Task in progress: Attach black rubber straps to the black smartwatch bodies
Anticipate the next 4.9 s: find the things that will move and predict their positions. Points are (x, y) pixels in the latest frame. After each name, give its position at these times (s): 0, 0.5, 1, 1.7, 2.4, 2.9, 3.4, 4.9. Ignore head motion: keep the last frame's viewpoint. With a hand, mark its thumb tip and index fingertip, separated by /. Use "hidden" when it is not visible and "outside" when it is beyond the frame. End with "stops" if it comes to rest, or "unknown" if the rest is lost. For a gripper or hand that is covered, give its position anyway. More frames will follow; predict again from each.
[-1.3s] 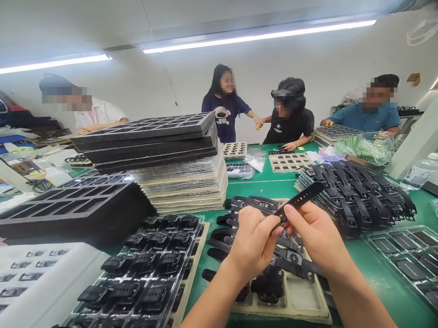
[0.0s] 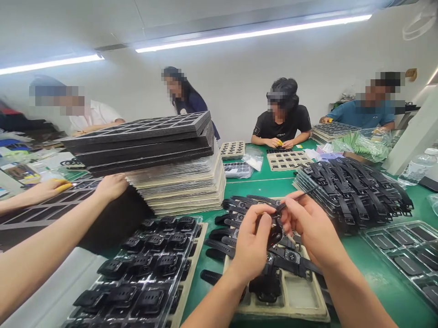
black smartwatch with rubber strap: (275, 226) (276, 219) (279, 217) (266, 221) (254, 221) (258, 220) (257, 221) (265, 215)
left hand: (268, 215)/(274, 214) (274, 232)/(279, 224) (273, 231)/(279, 224) (268, 223)/(273, 216) (253, 212)/(251, 215) (266, 217)/(264, 218) (263, 219)/(258, 215) (267, 217)/(269, 211)
right hand: (283, 197)/(283, 205) (282, 206)/(285, 225) (284, 210)/(293, 232) (277, 218)/(266, 214) (264, 225)/(257, 211) (271, 214)/(264, 211) (271, 225)/(262, 211) (274, 214)/(269, 210)

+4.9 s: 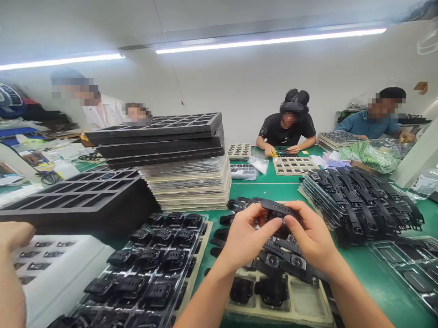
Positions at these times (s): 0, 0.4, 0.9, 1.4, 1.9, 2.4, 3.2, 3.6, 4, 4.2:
black smartwatch with rubber strap: (276, 217) (287, 224) (290, 227) (288, 221) (288, 220) (287, 222) (298, 226) (307, 243) (316, 297) (311, 298)
left hand: (279, 219)/(280, 213) (287, 227)/(288, 216) (288, 231)/(288, 216) (289, 220)/(278, 207) (285, 218)/(280, 207) (287, 222)/(283, 211) (283, 228)/(294, 220) (286, 241)/(302, 242) (239, 221)/(248, 221) (246, 226)/(256, 228)
right hand: (285, 216)/(280, 212) (290, 223)/(286, 200) (308, 217)/(296, 218) (297, 210)/(294, 206) (294, 210)/(288, 210) (288, 212)/(275, 201) (283, 219)/(284, 212) (296, 223)/(297, 222) (307, 299)/(304, 293) (302, 299)/(300, 297)

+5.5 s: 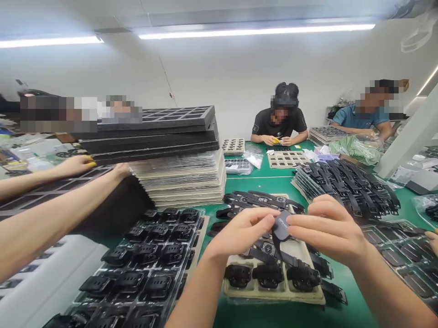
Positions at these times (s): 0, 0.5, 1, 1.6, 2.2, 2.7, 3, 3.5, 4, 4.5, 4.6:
black smartwatch with rubber strap: (282, 226) (261, 198) (288, 211) (277, 211) (276, 211) (270, 220) (275, 218) (280, 219) (277, 220) (280, 244) (279, 242)
left hand: (280, 217)/(286, 223) (258, 195)/(257, 190) (280, 213)/(274, 221) (279, 215)/(281, 205) (283, 219)/(285, 202) (257, 196)/(273, 198) (275, 207)/(286, 203) (284, 211)/(289, 200) (284, 210)/(285, 198) (292, 214)/(293, 229) (292, 213)/(296, 230)
right hand: (297, 226)/(288, 234) (273, 214)/(259, 216) (306, 183)/(289, 199) (280, 199)/(277, 202) (280, 195)/(279, 202) (291, 200)/(281, 217) (282, 205)/(271, 213) (288, 206)/(284, 194) (284, 202)/(279, 196) (289, 197)/(288, 204) (294, 192)/(292, 200)

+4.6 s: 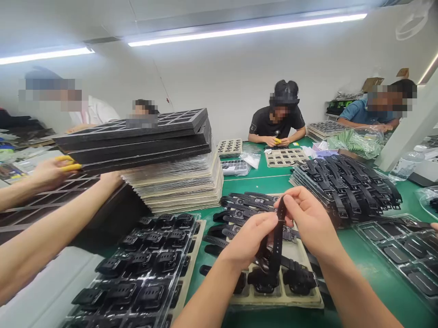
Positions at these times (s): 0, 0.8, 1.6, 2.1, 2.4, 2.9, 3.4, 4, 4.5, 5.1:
black smartwatch with rubber strap: (273, 246) (282, 239) (276, 209) (277, 209) (277, 209) (257, 212) (258, 216) (267, 213) (275, 209) (275, 212)
left hand: (282, 217)/(289, 233) (288, 226)/(300, 243) (273, 217)/(278, 210) (268, 222)/(276, 215) (269, 221)/(278, 214) (252, 202)/(252, 197) (259, 214)/(262, 203) (272, 217)/(272, 202) (273, 219)/(275, 207) (274, 216)/(275, 207)
right hand: (284, 194)/(283, 202) (295, 184)/(293, 190) (270, 204)/(267, 202) (276, 198)/(271, 205) (275, 197)/(272, 205) (260, 220)/(256, 198) (257, 222)/(252, 211) (265, 213)/(258, 210) (280, 200)/(273, 203) (281, 202)/(274, 203)

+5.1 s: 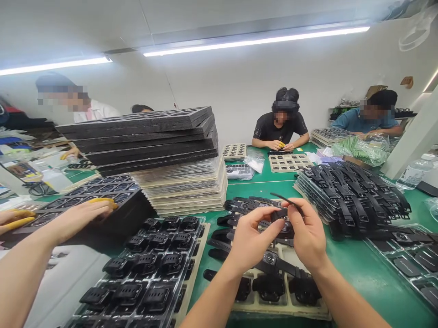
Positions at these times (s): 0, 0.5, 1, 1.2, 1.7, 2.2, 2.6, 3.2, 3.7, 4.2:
black smartwatch with rubber strap: (282, 217) (283, 225) (284, 228) (278, 224) (282, 221) (281, 222) (282, 223) (281, 220) (282, 219) (288, 225)
left hand: (281, 221)/(281, 212) (286, 227)/(284, 213) (285, 224)/(282, 213) (282, 217)/(274, 206) (281, 217)/(274, 209) (280, 218)/(273, 207) (283, 220)/(278, 208) (280, 216)/(273, 207) (277, 217)/(280, 206) (275, 223)/(287, 216)
right hand: (289, 207)/(281, 208) (291, 217)/(280, 208) (294, 218)/(288, 221) (282, 216)/(277, 213) (284, 210)/(282, 211) (284, 213)/(278, 208) (290, 212)/(279, 212) (289, 208)/(284, 197) (279, 214)/(269, 201) (274, 213)/(273, 209)

